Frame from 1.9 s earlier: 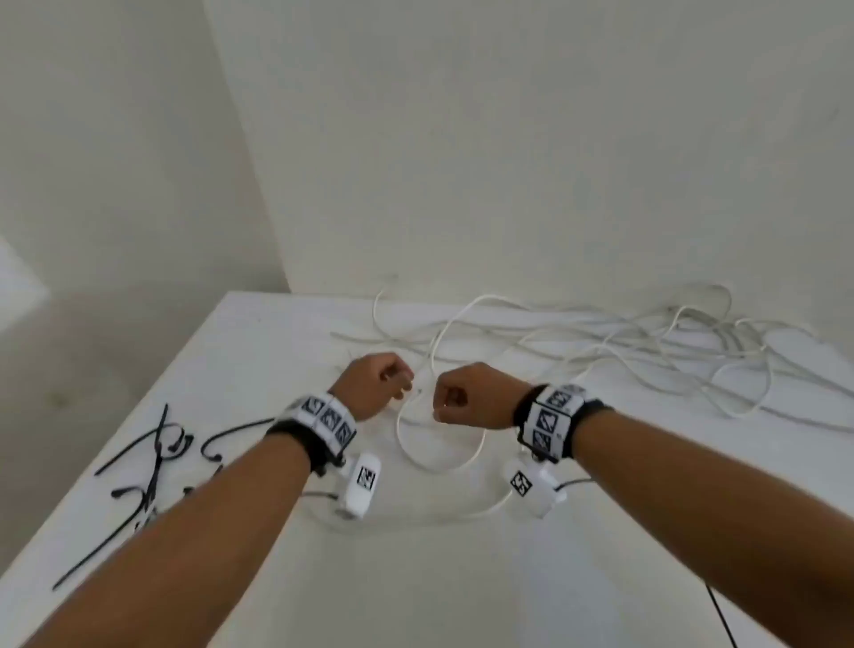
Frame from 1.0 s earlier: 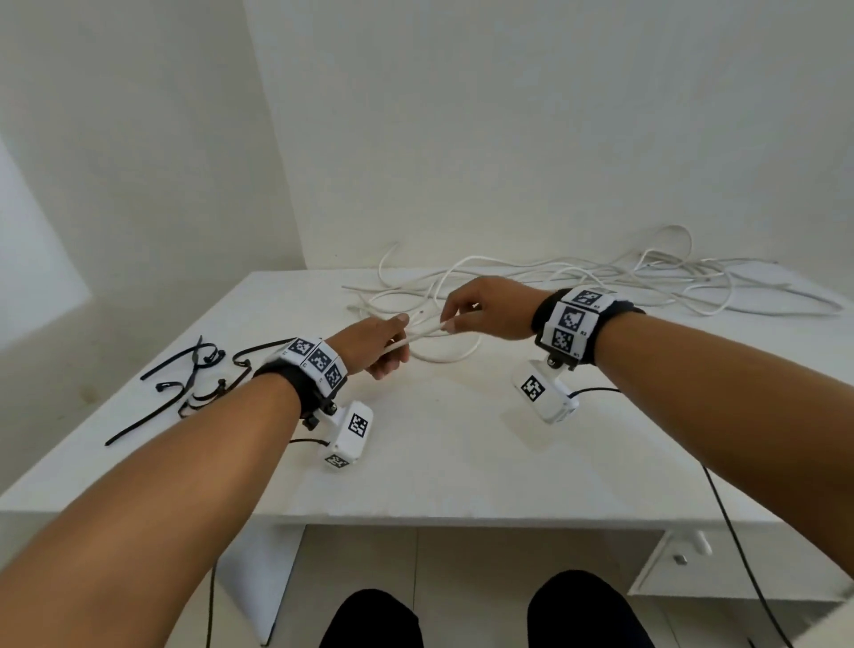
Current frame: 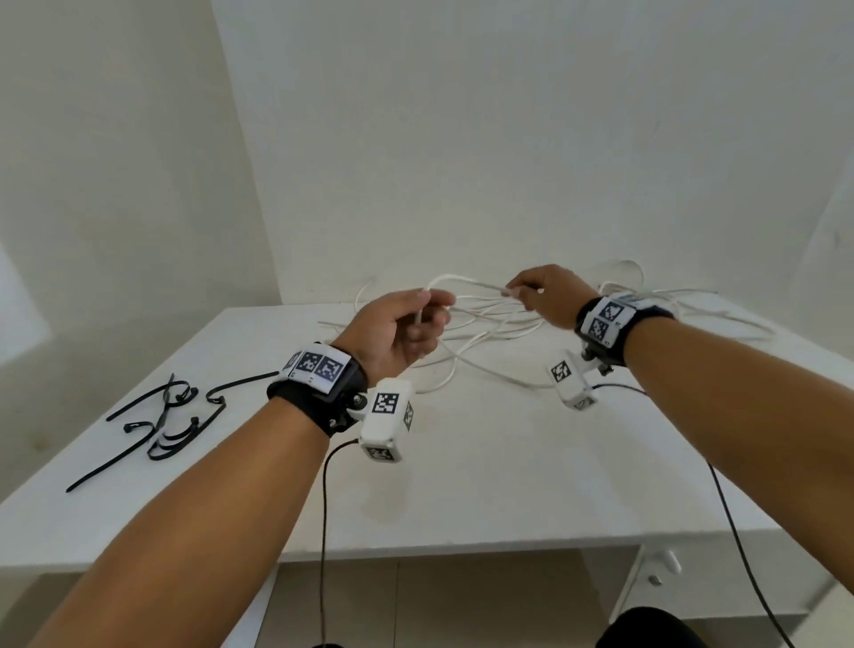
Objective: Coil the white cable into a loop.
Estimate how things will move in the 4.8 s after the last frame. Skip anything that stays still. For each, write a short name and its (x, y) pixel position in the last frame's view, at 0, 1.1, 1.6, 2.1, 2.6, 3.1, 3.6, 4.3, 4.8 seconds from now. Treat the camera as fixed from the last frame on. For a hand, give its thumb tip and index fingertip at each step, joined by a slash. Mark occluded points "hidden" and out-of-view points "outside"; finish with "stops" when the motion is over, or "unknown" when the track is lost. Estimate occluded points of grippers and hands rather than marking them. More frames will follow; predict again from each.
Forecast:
first white cable: (464, 281) (467, 330) (467, 303) (479, 281) (451, 308) (435, 336) (457, 318) (471, 275) (451, 287)
left hand: (427, 294)/(445, 305) (453, 310)/(439, 338) (452, 309)/(450, 342) (472, 291)/(463, 317) (455, 240)/(460, 259) (428, 273)/(428, 297) (449, 304)/(444, 337) (466, 272)/(459, 303) (452, 229)/(460, 256)
right hand: (513, 289)/(506, 300) (471, 330)/(467, 334) (481, 286)/(479, 284) (488, 270)/(491, 273) (456, 308)/(447, 326) (448, 348)/(461, 364) (466, 314)/(470, 314) (477, 267)/(476, 274) (453, 302)/(444, 339)

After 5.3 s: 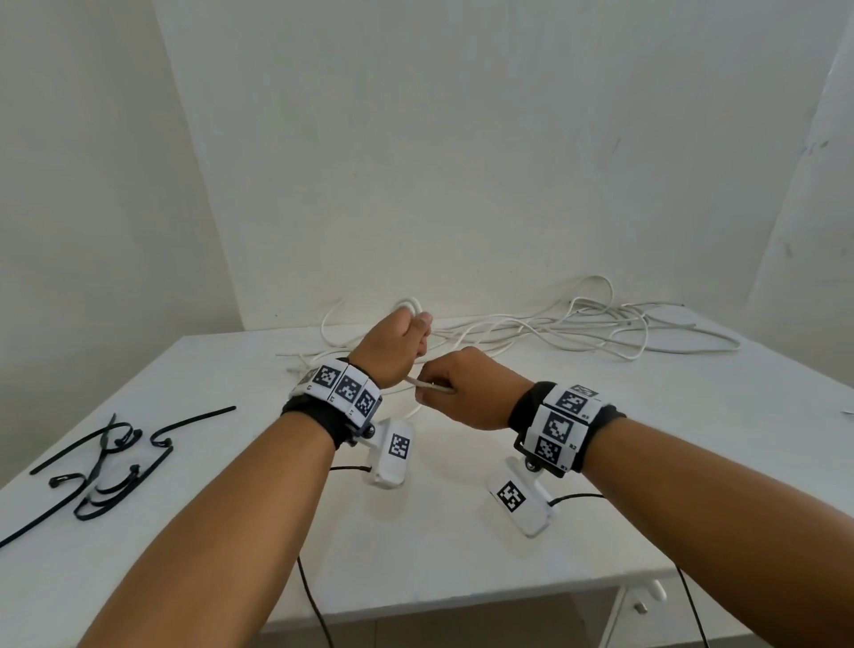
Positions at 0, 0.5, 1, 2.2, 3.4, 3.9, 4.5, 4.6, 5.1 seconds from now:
first white cable: (412, 350) (438, 337) (435, 276) (439, 347) (402, 334) (441, 336) (417, 288) (417, 294) (408, 330)
left hand: (424, 312)/(420, 338) (435, 318)/(419, 363) (428, 251)/(429, 304) (449, 314)/(433, 356) (418, 320)/(409, 350) (454, 328)/(421, 359) (411, 240)/(428, 283) (413, 246)/(424, 285) (424, 306)/(417, 349)
right hand: (419, 389)/(434, 403) (443, 323)/(449, 322) (438, 302)/(443, 343) (454, 321)/(461, 315) (410, 390)/(414, 402) (438, 336)/(438, 334) (429, 328)/(424, 361) (417, 345)/(403, 365) (425, 373)/(424, 377)

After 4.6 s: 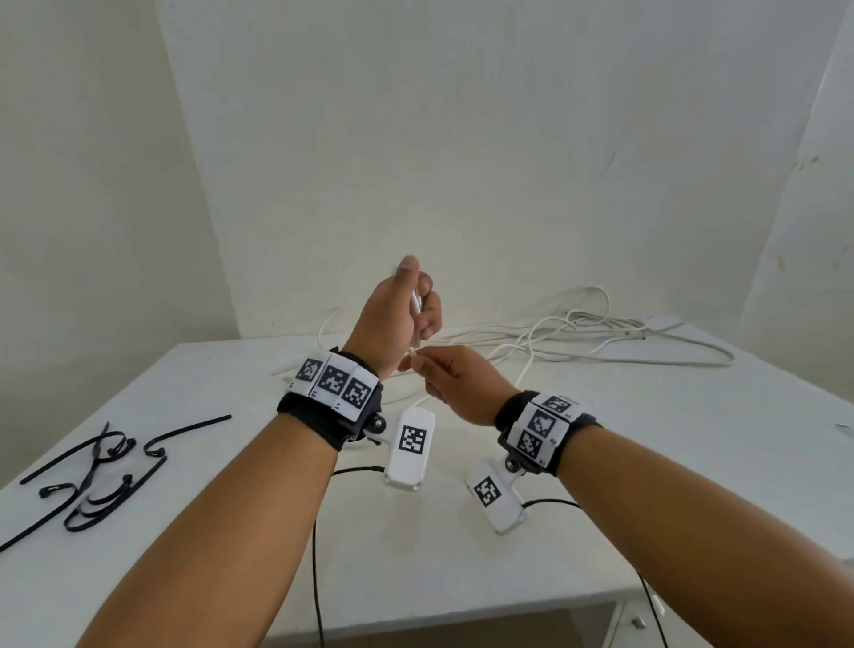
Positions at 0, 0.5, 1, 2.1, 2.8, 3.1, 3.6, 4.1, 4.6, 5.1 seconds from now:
first white cable: (415, 305) (405, 340) (434, 369) (415, 294) (417, 371) (425, 374) (444, 341) (420, 334) (411, 344) (412, 348)
left hand: (411, 258)/(422, 296) (421, 317)/(414, 360) (451, 341)/(436, 382) (404, 260)/(421, 307) (421, 321)/(419, 367) (436, 318)/(439, 378) (459, 331)/(426, 366) (398, 277)/(431, 330) (414, 295)/(427, 335) (438, 321)/(427, 378)
right hand: (415, 356)/(400, 376) (422, 383)/(421, 388) (454, 334)/(457, 330) (416, 358)/(415, 395) (438, 375)/(439, 380) (441, 363)/(438, 366) (463, 311)/(462, 314) (446, 346)/(434, 369) (435, 404)/(432, 424) (431, 384)/(437, 395)

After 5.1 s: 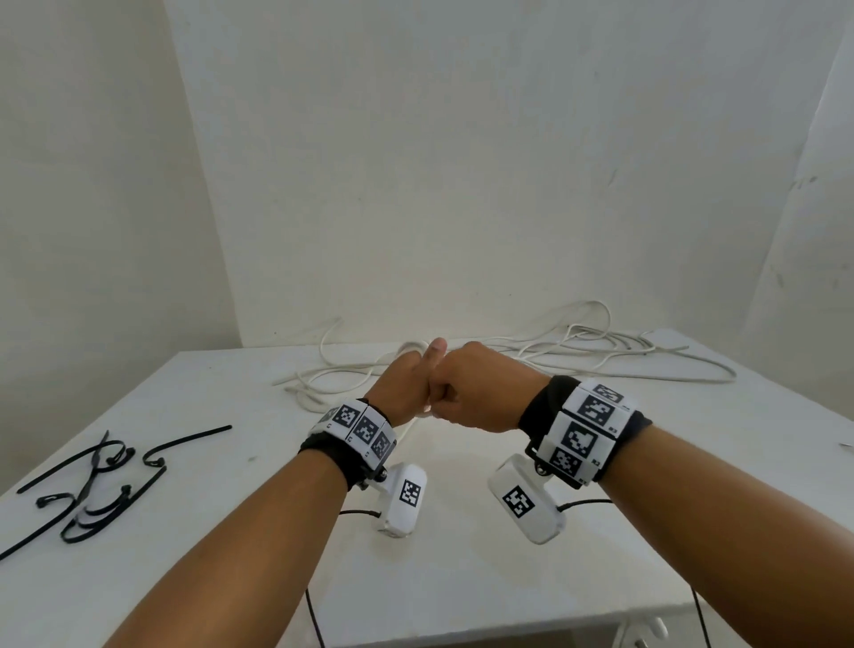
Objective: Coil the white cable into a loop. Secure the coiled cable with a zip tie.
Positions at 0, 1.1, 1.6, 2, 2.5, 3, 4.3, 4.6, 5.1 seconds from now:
first white cable: (416, 361) (463, 365) (429, 379) (367, 391) (145, 427) outside (327, 445) (368, 443) (398, 444)
white zip tie: hidden hidden hidden hidden hidden (86, 493) (339, 403) (383, 404) (406, 403)
left hand: (442, 334)/(431, 391) (471, 402)/(478, 400) (426, 320)/(429, 332) (355, 331)/(352, 354) (127, 376)/(119, 392) outside (336, 396)/(327, 411) (384, 393)/(374, 414) (412, 393)/(404, 418)
right hand: (435, 398)/(441, 408) (450, 350)/(469, 367) (437, 320)/(455, 355) (363, 329)/(369, 345) (214, 423)/(215, 430) (98, 489)/(77, 494) (357, 401)/(350, 408) (394, 403)/(398, 411) (412, 391)/(402, 382)

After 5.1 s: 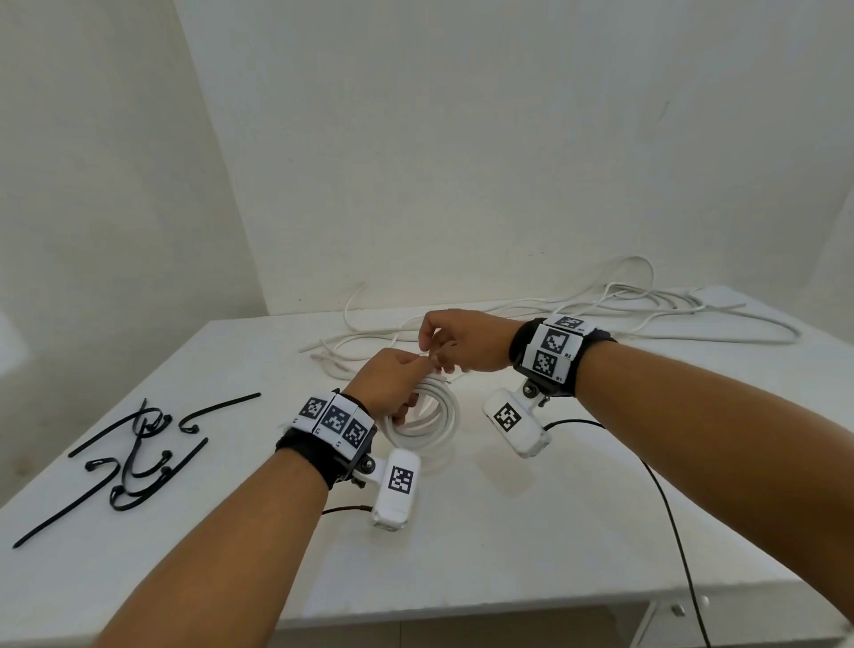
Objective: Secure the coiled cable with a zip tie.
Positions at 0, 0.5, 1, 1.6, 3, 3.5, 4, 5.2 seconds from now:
first white cable: (423, 413) (415, 411) (406, 378) (420, 386) (405, 381) (405, 383) (402, 385) (436, 391)
white zip tie: (431, 371) (416, 400) (388, 342) (416, 342) (407, 338) (415, 341) (413, 345) (448, 337)
left hand: (437, 360)/(429, 387) (427, 359)/(425, 382) (383, 339)/(393, 358) (413, 331)/(420, 353) (402, 336)/(404, 351) (411, 335)/(414, 348) (412, 341)/(414, 352) (449, 351)/(454, 361)
right hand: (437, 358)/(427, 349) (428, 356)/(423, 359) (410, 426)/(398, 380) (417, 324)/(415, 326) (419, 338)/(413, 332) (425, 339)/(420, 335) (420, 342)/(418, 340) (456, 318)/(450, 335)

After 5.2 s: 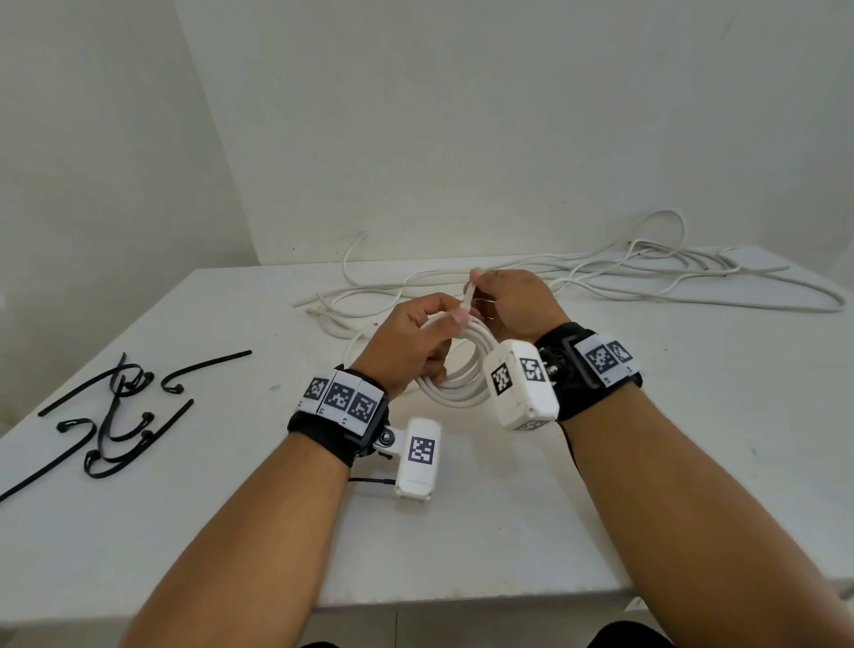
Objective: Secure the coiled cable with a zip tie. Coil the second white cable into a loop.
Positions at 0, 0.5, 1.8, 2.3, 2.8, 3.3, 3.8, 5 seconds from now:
first white cable: (456, 361) (457, 365) (196, 281) (210, 265) (216, 267) (215, 268) (191, 270) (191, 270)
white zip tie: (468, 297) (463, 309) (185, 242) (213, 246) (223, 254) (221, 254) (214, 255) (214, 255)
second white cable: (587, 271) (587, 271) (587, 271) (587, 271) (587, 271) (587, 271) (587, 271) (455, 267)
left hand: (468, 312)/(473, 324) (471, 332)/(462, 328) (203, 267)/(209, 263) (213, 278)/(196, 269) (208, 272)/(209, 273) (213, 282)/(207, 275) (266, 297)/(262, 295) (423, 284)/(417, 317)
right hand: (475, 274)/(468, 293) (456, 286)/(455, 311) (227, 369)/(268, 345) (220, 392)/(302, 317) (222, 397)/(302, 320) (220, 395)/(301, 319) (233, 383)/(303, 319) (471, 256)/(476, 266)

